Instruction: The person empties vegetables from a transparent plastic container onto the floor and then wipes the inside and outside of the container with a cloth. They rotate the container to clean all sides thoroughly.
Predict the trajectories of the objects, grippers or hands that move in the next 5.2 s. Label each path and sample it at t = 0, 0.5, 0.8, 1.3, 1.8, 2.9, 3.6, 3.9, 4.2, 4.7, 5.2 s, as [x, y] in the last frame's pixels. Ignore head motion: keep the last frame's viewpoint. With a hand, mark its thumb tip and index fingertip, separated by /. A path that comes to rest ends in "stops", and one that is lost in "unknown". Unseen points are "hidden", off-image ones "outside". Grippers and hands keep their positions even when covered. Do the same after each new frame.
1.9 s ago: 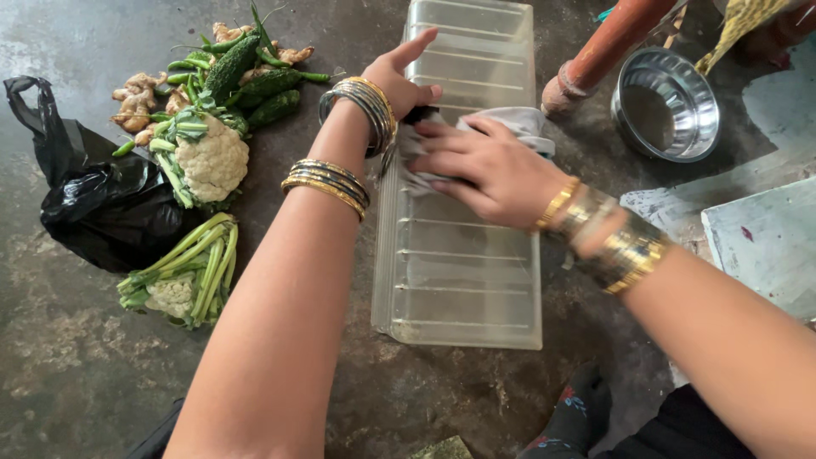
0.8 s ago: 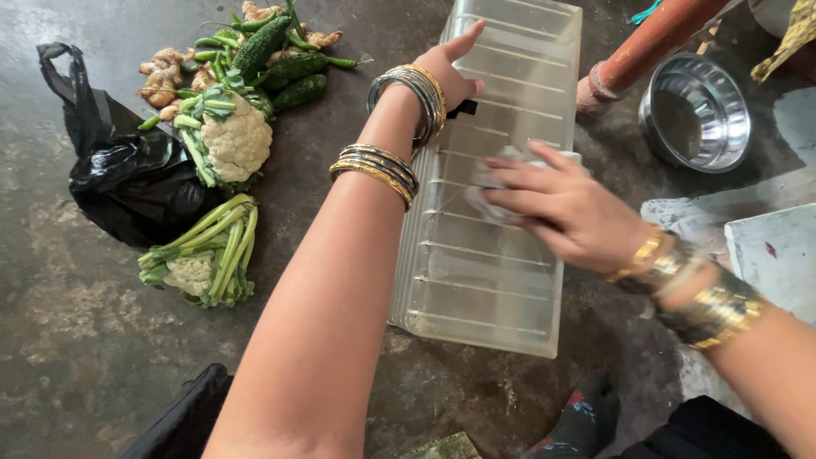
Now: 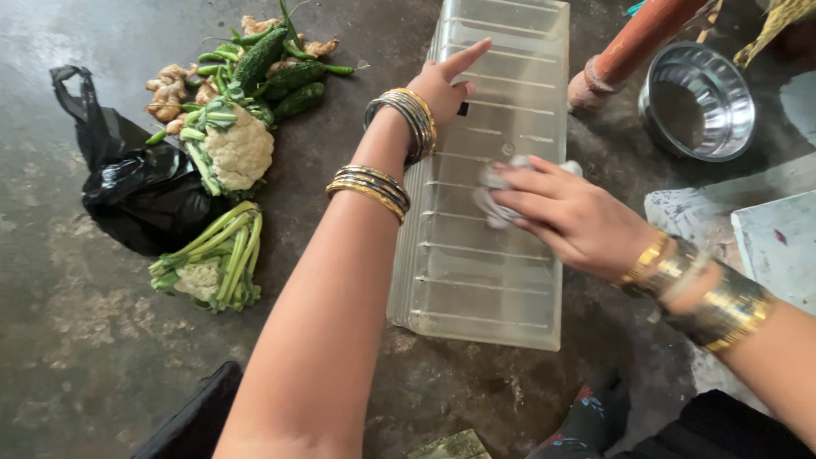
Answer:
transparent plastic container: [485, 168] [488, 183] [489, 186] [498, 196] [492, 198] [504, 201] [505, 212] [514, 210] [515, 210] [524, 224] [519, 221]
white cloth with green trim: [510, 189] [523, 231] [490, 215] [527, 267] [522, 236] [486, 299] [429, 368] [456, 355] [525, 327] [570, 225] [578, 247]
left hand: [471, 89]/[486, 39] [503, 139]/[494, 48] [510, 139]/[497, 50] [517, 146]/[511, 58] [517, 145]/[512, 60] [526, 158]/[541, 74] [536, 168]/[562, 101] [542, 163]/[566, 98] [543, 157]/[556, 87] [459, 145]/[412, 103] [464, 260]/[348, 195]
right hand: [520, 223]/[492, 195] [544, 271]/[499, 252] [484, 256]/[449, 224] [537, 316]/[487, 290] [414, 280]/[391, 264] [426, 367]/[378, 342] [358, 345]/[342, 329] [456, 409]/[432, 416] [559, 310]/[541, 309] [507, 229]/[502, 185] [474, 218]/[457, 190]

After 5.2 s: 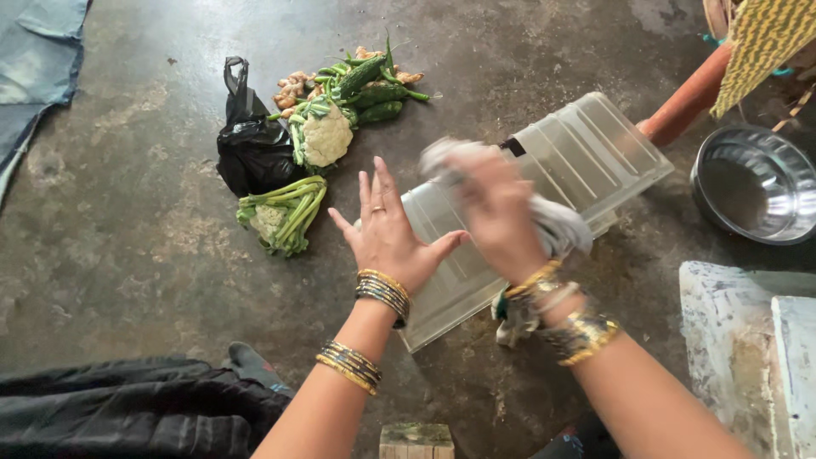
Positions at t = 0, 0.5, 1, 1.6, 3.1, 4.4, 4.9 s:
transparent plastic container: [507, 217] [513, 213] [503, 219] [497, 205] [497, 204] [502, 217] [508, 217]
white cloth with green trim: [535, 232] [539, 225] [585, 265] [570, 256] [576, 255] [572, 258] [561, 256]
left hand: [457, 241]/[376, 165] [461, 232]/[371, 164] [482, 225]/[440, 145] [565, 243]/[596, 165] [562, 255]/[604, 167] [538, 182]/[524, 108] [476, 201]/[455, 156]
right hand: [457, 193]/[445, 166] [489, 218]/[471, 185] [686, 215]/[701, 182] [656, 154]/[661, 159] [650, 163]/[659, 163] [610, 162]/[595, 147] [537, 163]/[523, 131]

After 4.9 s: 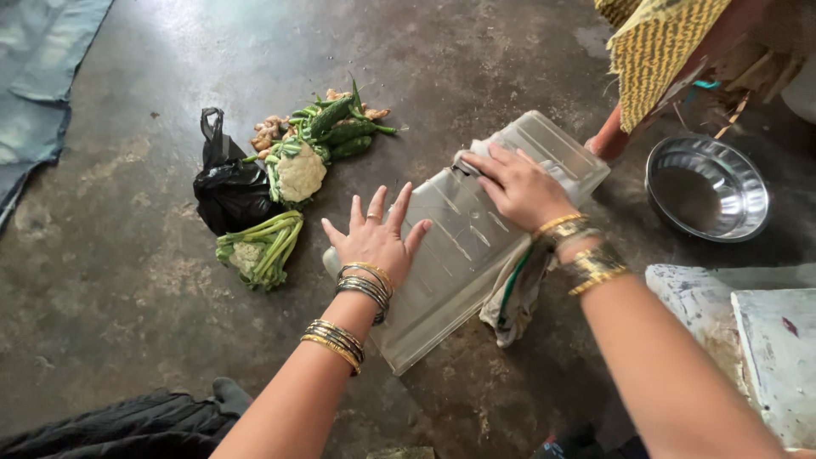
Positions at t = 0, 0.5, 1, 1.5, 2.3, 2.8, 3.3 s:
white cloth with green trim: [515, 270] [523, 288] [516, 287] [514, 296] [518, 298] [503, 263] [498, 293]
right hand: [484, 185]/[467, 157] [549, 229]/[533, 215] [511, 204]/[486, 184] [482, 179]/[487, 180] [517, 221]/[527, 216] [471, 164]/[470, 158] [493, 264]/[458, 242]

